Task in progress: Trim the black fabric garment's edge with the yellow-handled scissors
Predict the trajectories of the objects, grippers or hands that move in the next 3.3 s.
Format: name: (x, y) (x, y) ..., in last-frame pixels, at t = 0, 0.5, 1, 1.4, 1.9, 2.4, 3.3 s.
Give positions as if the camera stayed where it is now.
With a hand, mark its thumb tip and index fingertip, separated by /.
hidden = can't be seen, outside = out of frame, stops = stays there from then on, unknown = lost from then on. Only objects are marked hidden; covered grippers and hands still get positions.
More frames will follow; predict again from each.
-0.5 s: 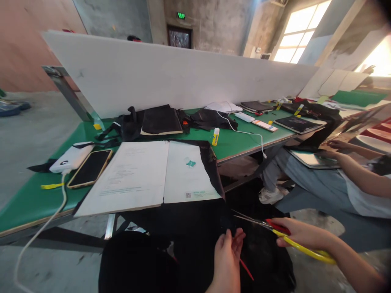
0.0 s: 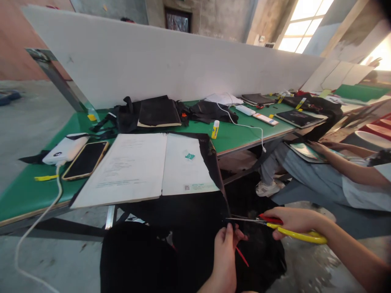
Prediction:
red and yellow handled scissors: (269, 224) (263, 223) (262, 221) (262, 222) (252, 219) (251, 221) (241, 220)
left hand: (232, 223)/(236, 228) (236, 227)/(243, 234) (237, 228)/(245, 237) (239, 231)/(247, 240) (241, 230)/(250, 241) (241, 232)/(249, 243) (248, 243)/(252, 259)
right hand: (279, 239)/(263, 224) (273, 236)/(263, 227) (271, 235)/(276, 226) (271, 235)/(269, 231) (260, 237)/(258, 230) (263, 240)/(256, 230) (250, 237)/(246, 231)

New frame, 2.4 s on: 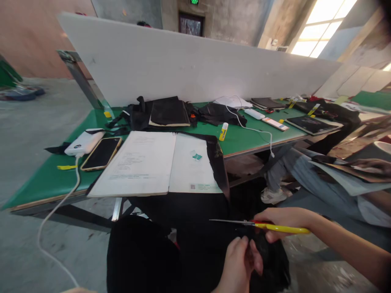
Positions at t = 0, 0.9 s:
red and yellow handled scissors: (257, 225) (247, 223)
left hand: (247, 234)/(254, 246) (254, 246)/(257, 262)
right hand: (269, 244)/(261, 234) (255, 240)/(251, 234)

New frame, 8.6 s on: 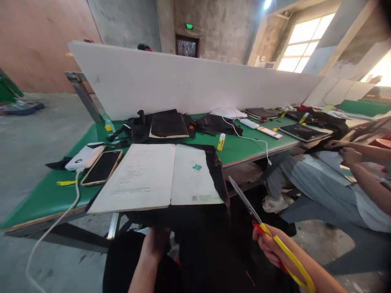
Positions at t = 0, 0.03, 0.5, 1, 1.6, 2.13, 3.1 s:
red and yellow handled scissors: (263, 226) (261, 228) (245, 241) (226, 210) (181, 155) (173, 150) (174, 153)
right hand: (257, 235)/(255, 241) (253, 232)/(253, 242) (241, 257)/(235, 229) (217, 220)/(222, 202) (183, 161)/(189, 158) (158, 163)/(161, 162) (116, 153)/(100, 160)

